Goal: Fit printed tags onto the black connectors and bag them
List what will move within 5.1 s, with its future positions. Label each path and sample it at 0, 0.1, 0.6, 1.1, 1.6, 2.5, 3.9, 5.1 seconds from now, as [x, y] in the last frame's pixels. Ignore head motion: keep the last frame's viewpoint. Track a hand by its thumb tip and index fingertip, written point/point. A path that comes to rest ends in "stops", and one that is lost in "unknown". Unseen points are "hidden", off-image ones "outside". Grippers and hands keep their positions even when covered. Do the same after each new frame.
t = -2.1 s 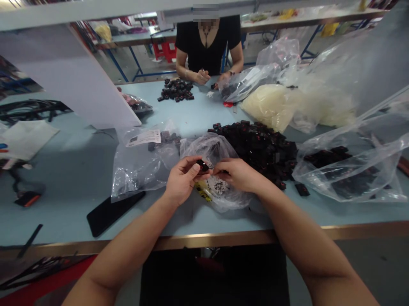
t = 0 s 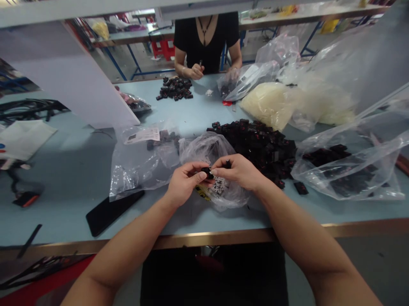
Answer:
black pen-like tool: [227, 164] [227, 164] [230, 162] [234, 160] [231, 161] [230, 168] [231, 166] [221, 171]
right hand: [210, 172]/[210, 174] [210, 173]/[211, 175] [227, 142]/[225, 161] [215, 162]/[218, 163] [214, 164]/[216, 167] [214, 168]/[215, 172] [215, 166]/[216, 170] [208, 169]/[205, 167]

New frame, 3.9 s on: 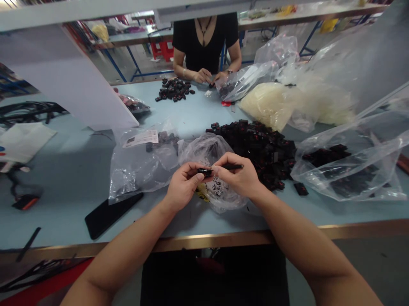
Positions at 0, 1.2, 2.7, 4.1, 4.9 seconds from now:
black pen-like tool: [230, 167] [220, 173] [256, 145] [218, 170] [230, 162]
black connector: hidden hidden hidden [194, 178] [201, 173]
left hand: [206, 174]/[204, 170] [203, 172]/[199, 167] [158, 166]/[161, 152] [192, 179]/[198, 171] [199, 172]/[199, 168]
right hand: [214, 168]/[215, 171] [207, 171]/[204, 169] [251, 136]/[248, 134] [219, 178]/[218, 182] [210, 165]/[211, 165]

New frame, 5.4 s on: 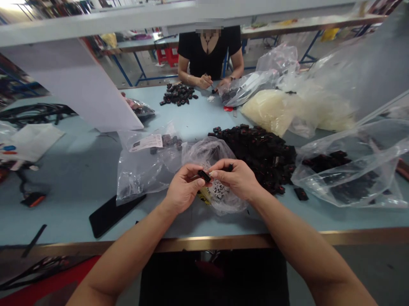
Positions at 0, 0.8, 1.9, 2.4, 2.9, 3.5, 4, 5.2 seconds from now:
black pen-like tool: [228, 168] [224, 172] [221, 177] [227, 168] [225, 171] [235, 163] [233, 169] [232, 171]
left hand: [206, 181]/[201, 170] [214, 190]/[206, 179] [203, 176]/[199, 168] [208, 181]/[201, 172] [211, 186]/[203, 176] [207, 183]/[204, 176] [212, 185]/[204, 173] [214, 188]/[206, 178]
right hand: [208, 175]/[210, 173] [208, 187]/[214, 181] [217, 179]/[212, 181] [209, 172]/[210, 173] [207, 182]/[212, 179] [219, 163]/[216, 162] [239, 142]/[223, 166] [216, 173]/[218, 178]

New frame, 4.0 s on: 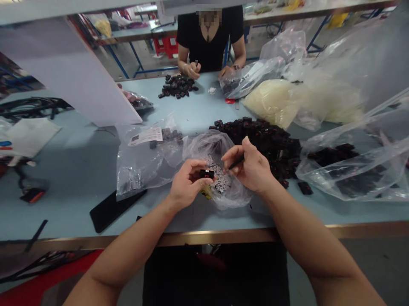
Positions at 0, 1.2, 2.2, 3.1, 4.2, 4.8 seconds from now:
black pen-like tool: [236, 162] [235, 165] [233, 173] [234, 171] [241, 160] [241, 156]
black connector: [206, 173] [208, 176] [209, 177] [209, 176] [205, 174] [220, 150]
left hand: [214, 179]/[205, 167] [216, 182]/[207, 172] [217, 182]/[208, 174] [215, 182]/[208, 173] [213, 178]/[206, 170] [209, 170]/[202, 167]
right hand: [243, 134]/[225, 160] [218, 168]/[220, 172] [216, 173]/[219, 178] [217, 172]/[218, 178] [225, 157]/[221, 161] [228, 153]/[226, 153]

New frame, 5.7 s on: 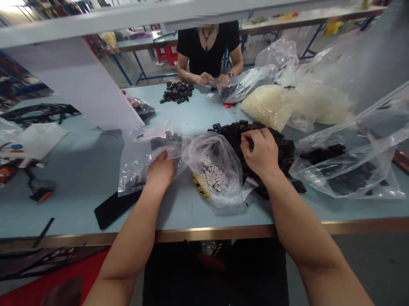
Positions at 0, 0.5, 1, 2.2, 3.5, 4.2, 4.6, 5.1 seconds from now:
black pen-like tool: [250, 144] [245, 147] [242, 148] hidden [234, 156] [229, 159] [226, 164] [226, 165]
left hand: [170, 164]/[173, 155] [167, 147]/[152, 132] unknown
right hand: [245, 138]/[240, 137] [240, 140]/[235, 139] [235, 141]/[231, 141] [220, 171]/[216, 171] [216, 158]/[216, 159] [210, 165]/[213, 164] [207, 173]/[209, 170] [206, 175]/[209, 172]

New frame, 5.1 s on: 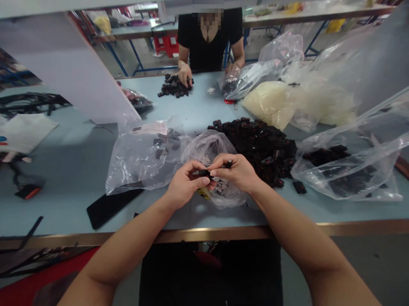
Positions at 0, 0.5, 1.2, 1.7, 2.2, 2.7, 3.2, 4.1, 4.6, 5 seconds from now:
left hand: [211, 179]/[203, 172] [214, 183]/[204, 174] [210, 178]/[202, 170] [208, 175]/[200, 167] [210, 178]/[202, 169] [212, 181]/[204, 173] [214, 187]/[208, 178] [206, 171]/[200, 166] [208, 173]/[201, 170] [208, 175]/[202, 170]
right hand: [207, 175]/[209, 171] [209, 180]/[213, 176] [212, 165]/[214, 164] [213, 165]/[212, 161] [209, 172]/[210, 171] [208, 176]/[212, 175] [210, 185]/[216, 176] [229, 148]/[220, 160] [216, 163]/[213, 165] [216, 164]/[213, 167]

